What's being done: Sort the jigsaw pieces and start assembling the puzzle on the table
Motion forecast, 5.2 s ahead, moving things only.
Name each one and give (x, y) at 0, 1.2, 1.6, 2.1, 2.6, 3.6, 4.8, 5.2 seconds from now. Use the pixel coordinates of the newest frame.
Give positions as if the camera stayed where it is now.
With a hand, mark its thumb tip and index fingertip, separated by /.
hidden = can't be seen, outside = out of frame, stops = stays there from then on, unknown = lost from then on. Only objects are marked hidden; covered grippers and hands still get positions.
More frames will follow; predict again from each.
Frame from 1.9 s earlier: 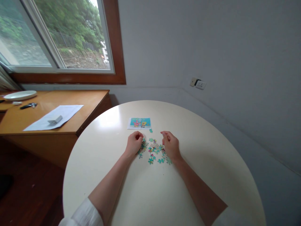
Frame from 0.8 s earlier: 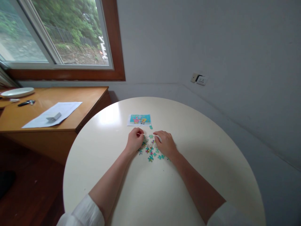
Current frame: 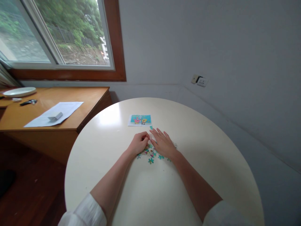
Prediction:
pile of jigsaw pieces: (152, 153) (152, 152) (154, 151) (154, 151) (146, 145) (149, 147) (145, 151) (145, 151)
left hand: (146, 140)/(149, 141) (141, 134)/(144, 134) (141, 133)/(144, 134) (140, 132)/(142, 132) (140, 132)/(142, 132) (144, 132)/(146, 135) (140, 131)/(142, 131) (141, 131)/(142, 133)
right hand: (152, 139)/(150, 132) (151, 139)/(154, 145) (166, 129)/(170, 140) (164, 142)/(166, 135) (148, 145)/(149, 139) (159, 137)/(155, 133) (150, 146)/(146, 144) (151, 147)/(148, 147)

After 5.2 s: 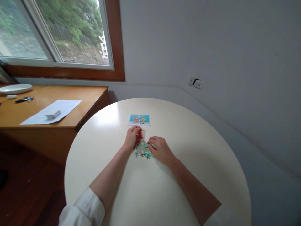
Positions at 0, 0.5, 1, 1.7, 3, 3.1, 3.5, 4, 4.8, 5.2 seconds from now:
pile of jigsaw pieces: (143, 149) (145, 150) (145, 150) (149, 151) (149, 151) (149, 152) (149, 155) (148, 157) stops
left hand: (140, 130)/(141, 131) (140, 130)/(141, 132) (140, 129)/(142, 132) (140, 130)/(142, 132) (146, 130)/(148, 135) (146, 130)/(148, 134) (146, 130)/(149, 136) (147, 132)/(148, 134) (146, 131)/(146, 133) (136, 127)/(137, 128)
right hand: (149, 145)/(147, 145) (145, 150)/(145, 146) (147, 147)/(146, 149) (157, 136)/(153, 133) (154, 137)/(152, 134) (154, 138)/(151, 135) (155, 141)/(152, 139) (157, 134)/(159, 130) (163, 142)/(157, 145) (162, 142)/(155, 142)

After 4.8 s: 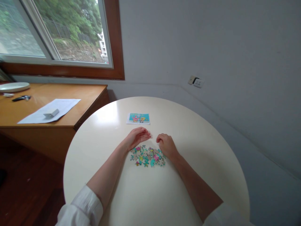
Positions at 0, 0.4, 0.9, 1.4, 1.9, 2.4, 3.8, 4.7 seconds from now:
multicolored jigsaw piece: hidden hidden hidden hidden hidden (150, 137) (146, 130) (144, 134)
left hand: (146, 130)/(146, 131) (136, 125)/(137, 126) (136, 125)/(136, 126) (136, 125)/(136, 126) (141, 127)/(140, 129) (152, 135)/(151, 136) (146, 132)/(144, 131) (141, 134)/(142, 135)
right hand: (163, 141)/(157, 144) (162, 141)/(155, 141) (152, 144)/(147, 143) (150, 146)/(149, 148) (150, 142)/(149, 145) (151, 138)/(149, 138) (156, 137)/(150, 135) (158, 140)/(150, 137)

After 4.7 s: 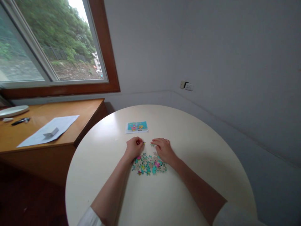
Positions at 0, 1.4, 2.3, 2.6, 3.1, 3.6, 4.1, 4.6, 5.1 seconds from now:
left hand: (141, 143)/(142, 144) (141, 143)/(143, 143) (145, 147)/(145, 143) (142, 148)/(144, 143) (146, 150)/(146, 144) (145, 148)/(146, 143) (144, 147)/(145, 143) (144, 147)/(146, 143) (142, 146)/(145, 142)
right hand: (157, 146)/(149, 145) (149, 151)/(143, 148) (155, 142)/(149, 140) stops

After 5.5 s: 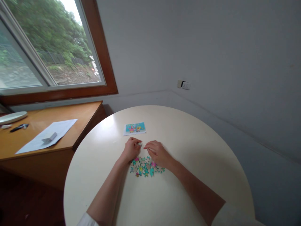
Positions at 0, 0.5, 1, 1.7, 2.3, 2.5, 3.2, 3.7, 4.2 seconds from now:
pink jigsaw piece: (137, 159) (137, 158) (141, 149) (144, 144) (140, 142) (139, 143) hidden hidden hidden
left hand: (139, 146)/(141, 142) (137, 146)/(141, 142) (136, 139)/(136, 139) (140, 140)/(140, 140) (139, 141)/(138, 139) (138, 142)/(139, 142) stops
right hand: (148, 150)/(143, 151) (141, 167)/(135, 166) (144, 155)/(139, 153) (146, 151)/(139, 148) (147, 152)/(141, 149) (145, 155)/(141, 154) (142, 167)/(137, 163) (141, 168)/(138, 165) (141, 170)/(139, 167)

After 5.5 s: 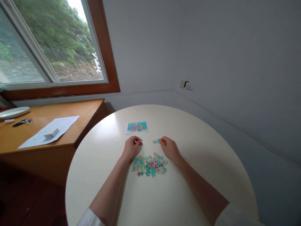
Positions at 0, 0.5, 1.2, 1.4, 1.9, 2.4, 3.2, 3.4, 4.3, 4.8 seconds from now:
multicolored jigsaw piece: (141, 143) (141, 143) (141, 143) (141, 143) (141, 143) (141, 143) (141, 143) (141, 143) (143, 142) (148, 144)
teal patterned jigsaw piece: hidden hidden hidden hidden hidden (148, 157) (153, 145) (154, 145) (152, 144) (151, 145)
left hand: (138, 141)/(140, 142) (138, 141)/(140, 142) (138, 141)/(140, 142) (138, 142)/(140, 142) (138, 141)/(140, 142) (138, 141)/(140, 142) (138, 141)/(140, 142) (138, 141)/(140, 142) (143, 140)/(144, 142) (150, 144)/(148, 148)
right hand: (160, 140)/(160, 145) (159, 141)/(160, 146) (159, 143)/(161, 147) (159, 143)/(161, 147) (159, 144)/(162, 146) (147, 156)/(149, 157) (152, 147)/(154, 147) (153, 146)/(155, 144) (153, 144)/(155, 142) (150, 147)/(153, 144)

